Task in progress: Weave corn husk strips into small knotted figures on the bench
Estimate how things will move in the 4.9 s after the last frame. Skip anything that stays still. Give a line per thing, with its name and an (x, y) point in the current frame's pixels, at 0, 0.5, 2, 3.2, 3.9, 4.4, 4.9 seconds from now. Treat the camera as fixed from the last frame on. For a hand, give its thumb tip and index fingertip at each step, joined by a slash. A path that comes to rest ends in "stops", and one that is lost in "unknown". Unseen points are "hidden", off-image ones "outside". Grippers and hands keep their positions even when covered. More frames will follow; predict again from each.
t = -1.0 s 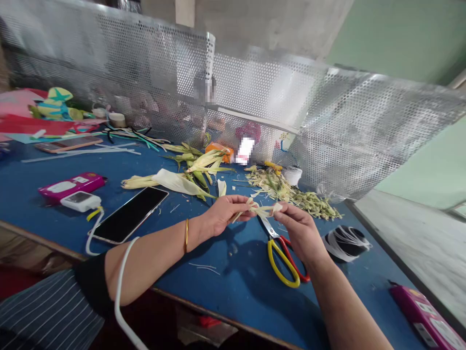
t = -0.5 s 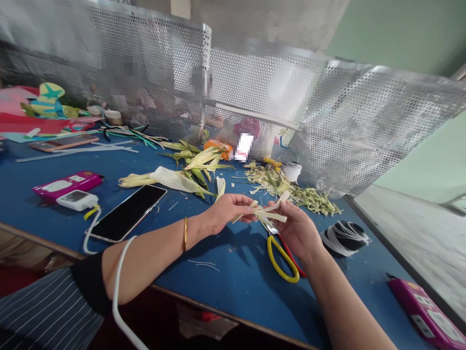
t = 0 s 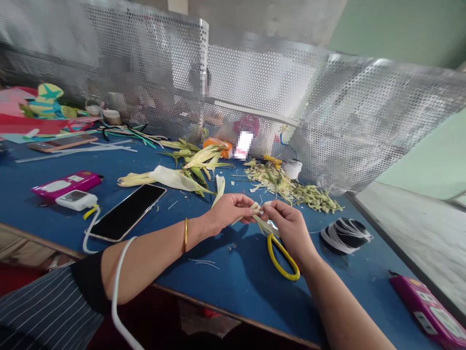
knotted corn husk strip figure: (257, 210) (257, 212) (259, 228) (263, 234) (257, 216) (255, 211) (252, 212)
left hand: (263, 212)/(257, 209) (263, 213)/(253, 208) (259, 234)/(261, 233) (267, 239)/(266, 236) (263, 221)/(258, 220) (259, 215)/(254, 214) (255, 211)/(252, 208)
right hand: (264, 205)/(265, 216) (261, 211)/(267, 221) (257, 213)/(261, 219) (268, 202)/(267, 207) (271, 205)/(270, 208) (247, 228)/(243, 234) (241, 251)/(232, 254)

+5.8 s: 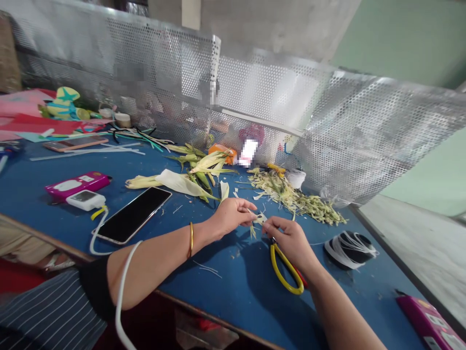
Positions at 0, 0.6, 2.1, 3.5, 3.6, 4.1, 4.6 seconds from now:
knotted corn husk strip figure: (259, 220) (257, 220) (261, 230) (258, 222) (258, 216) stops
left hand: (259, 218)/(257, 212) (257, 214)/(258, 209) (271, 234)/(261, 242) (269, 221)/(260, 232) (266, 215)/(262, 226) (266, 221)/(260, 221) (265, 219)/(260, 218)
right hand: (263, 224)/(264, 236) (256, 221)/(257, 234) (262, 221)/(260, 225) (276, 215)/(271, 217) (278, 217)/(272, 212) (256, 237)/(251, 246) (266, 219)/(265, 219)

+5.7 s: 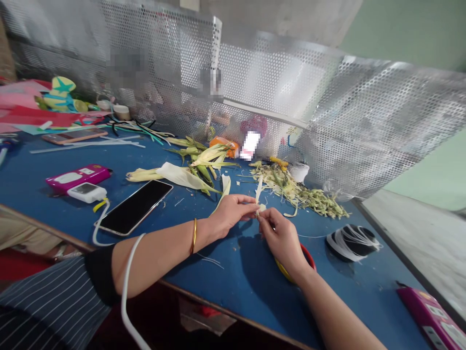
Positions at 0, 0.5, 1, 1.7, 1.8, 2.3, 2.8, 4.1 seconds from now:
left hand: (262, 208)/(259, 204) (260, 211)/(257, 204) (261, 211)/(261, 209) (264, 220)/(261, 220) (265, 219)/(260, 219) (268, 221)/(259, 223) (265, 203)/(263, 212) (264, 212)/(271, 212)
right hand: (261, 216)/(263, 225) (260, 219)/(261, 227) (264, 214)/(261, 210) (270, 213)/(267, 221) (272, 212)/(269, 220) (270, 213)/(267, 222) (273, 215)/(262, 208) (266, 211)/(265, 221)

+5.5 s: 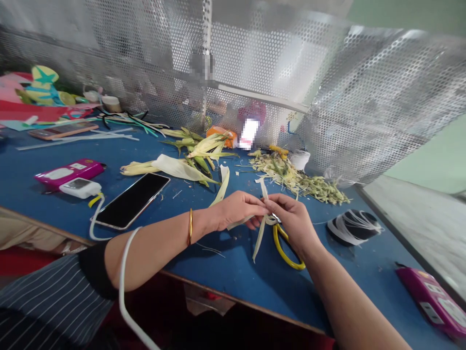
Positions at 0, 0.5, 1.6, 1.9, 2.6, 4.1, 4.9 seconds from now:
knotted corn husk strip figure: (266, 209) (267, 216) (260, 199) (256, 195) (259, 200) (261, 203) (257, 201)
left hand: (274, 213)/(268, 218) (273, 224)/(269, 226) (265, 199)/(261, 202) (264, 194)/(257, 194) (262, 194)/(259, 202) (266, 203)/(267, 211) (267, 201)/(262, 205)
right hand: (266, 200)/(265, 205) (265, 203)/(269, 212) (278, 194)/(274, 194) (259, 204)/(260, 214) (276, 185)/(274, 199) (272, 195)/(266, 197) (261, 203)/(260, 213)

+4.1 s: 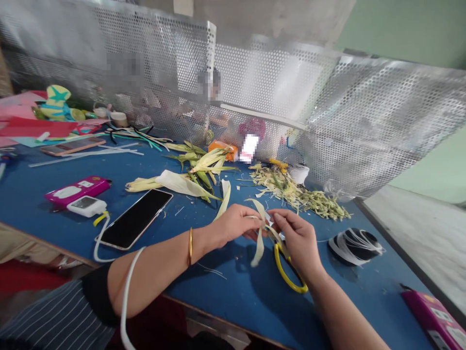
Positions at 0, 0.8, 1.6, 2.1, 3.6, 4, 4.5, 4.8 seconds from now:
knotted corn husk strip figure: (263, 223) (259, 221) (267, 232) (260, 229) (258, 217) (261, 219) (260, 217) (254, 209)
left hand: (268, 223)/(269, 231) (269, 222)/(265, 224) (273, 238)/(273, 241) (265, 229)/(256, 239) (267, 228)/(266, 226) (265, 221)/(266, 223) (269, 217)/(264, 216) (259, 209)/(255, 210)
right hand: (273, 215)/(268, 216) (263, 222)/(262, 232) (268, 220)/(272, 227) (276, 217)/(277, 222) (252, 239)/(246, 240) (267, 223)/(266, 229) (268, 219)/(266, 224) (269, 225)/(259, 217)

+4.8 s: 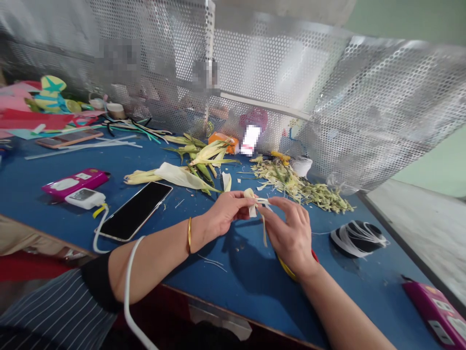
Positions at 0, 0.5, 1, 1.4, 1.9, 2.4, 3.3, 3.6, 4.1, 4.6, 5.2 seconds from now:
knotted corn husk strip figure: (254, 201) (261, 212) (262, 212) (259, 207) (260, 207) (263, 210) (263, 214) stops
left hand: (260, 201)/(256, 202) (266, 218)/(266, 220) (266, 218)/(262, 223) (264, 208)/(261, 210) (265, 211)/(260, 213) (263, 214)/(259, 216) (262, 217)/(253, 224) (264, 216)/(254, 225) (261, 219)/(254, 224) (262, 219)/(255, 224) (263, 222)/(260, 221)
right hand: (270, 217)/(259, 209) (270, 212)/(267, 215) (265, 209)/(267, 217) (279, 213)/(271, 214) (281, 206)/(277, 217) (268, 215)/(268, 230) (264, 214)/(271, 222) (264, 213)/(270, 213) (270, 212)/(270, 217) (267, 211)/(265, 206) (265, 215)/(262, 216)

